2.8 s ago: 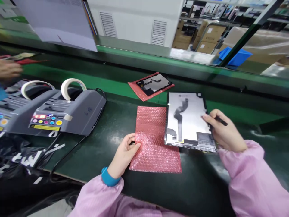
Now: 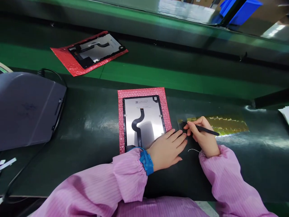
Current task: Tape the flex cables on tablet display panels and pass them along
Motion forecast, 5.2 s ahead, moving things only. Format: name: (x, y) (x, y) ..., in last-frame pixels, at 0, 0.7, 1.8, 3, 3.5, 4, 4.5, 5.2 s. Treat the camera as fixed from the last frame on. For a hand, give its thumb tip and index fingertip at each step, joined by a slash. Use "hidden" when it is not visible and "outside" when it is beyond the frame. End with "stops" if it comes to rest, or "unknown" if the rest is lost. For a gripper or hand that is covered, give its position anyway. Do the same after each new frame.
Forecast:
black tweezers: (202, 129) (193, 156) (165, 168) hidden (190, 149) (184, 175) (160, 183) (175, 171)
small white tape strip: hidden hidden hidden hidden outside (44, 174) (124, 171) (133, 182)
small yellow tape piece: hidden (163, 145) (142, 157) stops
left hand: (182, 159)/(186, 142) (153, 171)/(161, 161) (134, 166)/(141, 155) (46, 168)/(58, 156) outside (25, 185)/(45, 184) (115, 179)/(119, 183) (127, 201)/(133, 199)
right hand: (187, 122)/(193, 126) (183, 148)/(189, 155) (150, 160)/(156, 167) unknown

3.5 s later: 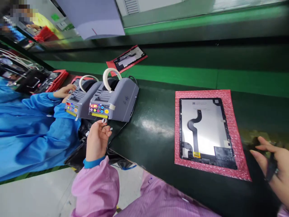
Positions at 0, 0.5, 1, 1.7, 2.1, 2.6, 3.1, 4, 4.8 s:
tablet display panel with flex cable: (205, 131) (205, 131) (205, 131) (205, 131) (205, 131) (205, 131) (205, 131) (194, 113) (210, 47)
pink bubble wrap bag: (208, 133) (208, 133) (208, 133) (208, 133) (208, 133) (208, 133) (208, 133) (197, 114) (211, 50)
black tweezers: (271, 166) (276, 186) (238, 177) (263, 174) (258, 152) (207, 115) (206, 110) (218, 79) (277, 44)
small white tape strip: (105, 121) (139, 134) (192, 153) (202, 165) (216, 158) (189, 124) hidden hidden hidden
left hand: (96, 118)/(102, 124) (136, 136)/(137, 141) (187, 155)/(184, 162) (199, 177)/(203, 179) (183, 149)/(187, 140) (179, 140)/(187, 135) (187, 146)/(192, 138) (181, 140)/(187, 127) (174, 132)/(181, 121)
right hand: (249, 151)/(251, 149) (261, 176)/(242, 165) (220, 165)/(217, 168) (260, 166)/(247, 168) (215, 147)/(239, 157) (189, 121)/(201, 121) (186, 117)/(198, 112) (199, 86)/(218, 78) (251, 53)/(277, 41)

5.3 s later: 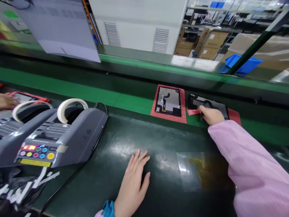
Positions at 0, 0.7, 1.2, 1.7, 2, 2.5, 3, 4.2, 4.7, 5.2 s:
black tweezers: (201, 116) (255, 183) (189, 112) (226, 114) (203, 165) (226, 175) (199, 174) (219, 173) (227, 174) outside
tablet display panel with flex cable: (208, 106) (208, 106) (198, 106) (190, 103) (167, 161) (175, 168) (171, 166) (166, 161) stops
pink bubble wrap bag: (214, 113) (206, 181) (159, 167) (165, 163) (168, 159) stops
left hand: (144, 172)/(150, 159) (197, 140)/(198, 146) (144, 166)/(147, 160) (150, 159)/(152, 146) (144, 144)/(150, 145) (150, 158)/(152, 154) (154, 162)/(153, 152) (161, 193)/(167, 171) (166, 204)/(164, 176) (154, 201)/(161, 187)
right hand: (203, 115)/(200, 114) (239, 193)/(251, 192) (191, 114)/(187, 113) (209, 108)/(222, 113) (190, 156)/(202, 169) (206, 175)/(191, 176) (194, 176)/(186, 180) (202, 163)/(208, 169) (211, 162)/(220, 171) (186, 206)/outside

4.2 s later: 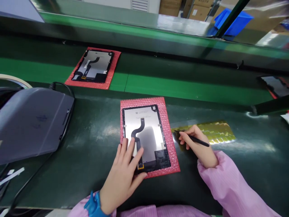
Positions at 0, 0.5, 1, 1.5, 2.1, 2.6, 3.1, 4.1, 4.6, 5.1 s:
black tweezers: (193, 139) (200, 139) (174, 181) (167, 183) (167, 183) (167, 183) (166, 184) (167, 185) (166, 185) (174, 182)
left hand: (141, 166)/(144, 147) (147, 172)/(144, 151) (133, 174)/(139, 162) (134, 177)/(138, 164) (134, 178)/(141, 167) (135, 177)/(140, 166) (135, 177)/(140, 165) (135, 178)/(139, 166) (135, 178)/(142, 171) (134, 178)/(145, 165)
right hand: (179, 133)/(185, 137) (186, 131)/(195, 137) (161, 172)/(169, 181) (153, 173)/(159, 184) (153, 173)/(158, 182) (153, 174)/(157, 182) (153, 173)/(157, 182) (152, 175)/(156, 183) (152, 174)/(155, 181) (163, 170)/(169, 177)

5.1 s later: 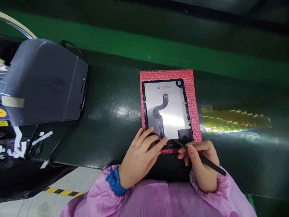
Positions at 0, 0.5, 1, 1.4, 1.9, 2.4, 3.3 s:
black tweezers: (202, 159) (203, 160) (205, 164) (214, 164) (221, 166) (203, 133) (166, 104)
small white tape strip: hidden (16, 130) (17, 128) (4, 142) (7, 133) (184, 154) (154, 119)
left hand: (156, 150)/(167, 140) (1, 136)/(34, 130) outside/(29, 132) (62, 135)/(73, 131) (33, 138)/(26, 142) (169, 155)/(176, 138) (154, 134)/(156, 121)
right hand: (189, 147)/(194, 154) (192, 150)/(198, 157) (193, 152)/(199, 159) (209, 154)/(201, 152) (213, 155)/(204, 151) (172, 142)/(186, 131) (151, 112)/(164, 106)

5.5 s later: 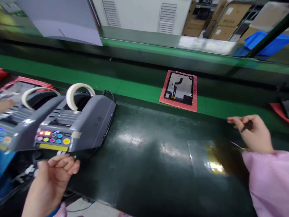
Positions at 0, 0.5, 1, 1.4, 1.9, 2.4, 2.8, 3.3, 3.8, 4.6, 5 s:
black tweezers: (246, 127) (239, 148) (228, 183) (212, 192) (224, 173) (238, 157) (239, 157) (239, 159) (240, 157) (277, 110) (262, 117)
tablet display panel with flex cable: (286, 108) (286, 108) (286, 108) (286, 108) (286, 108) (286, 108) (286, 108) (286, 108) (286, 108) (245, 98) (229, 101)
pink bubble wrap bag: (280, 113) (280, 113) (280, 113) (280, 113) (280, 113) (280, 113) (280, 113) (280, 113) (280, 113) (234, 103) (212, 98)
small white tape strip: (61, 154) (62, 155) (141, 172) (175, 177) (185, 203) (207, 165) (206, 166) (206, 166) (207, 166) (205, 163) (186, 118)
left hand: (50, 149)/(71, 155) (58, 154)/(63, 155) (136, 178)/(134, 180) (172, 182)/(168, 185) outside (193, 173)/(206, 161) (194, 174)/(207, 163) unknown

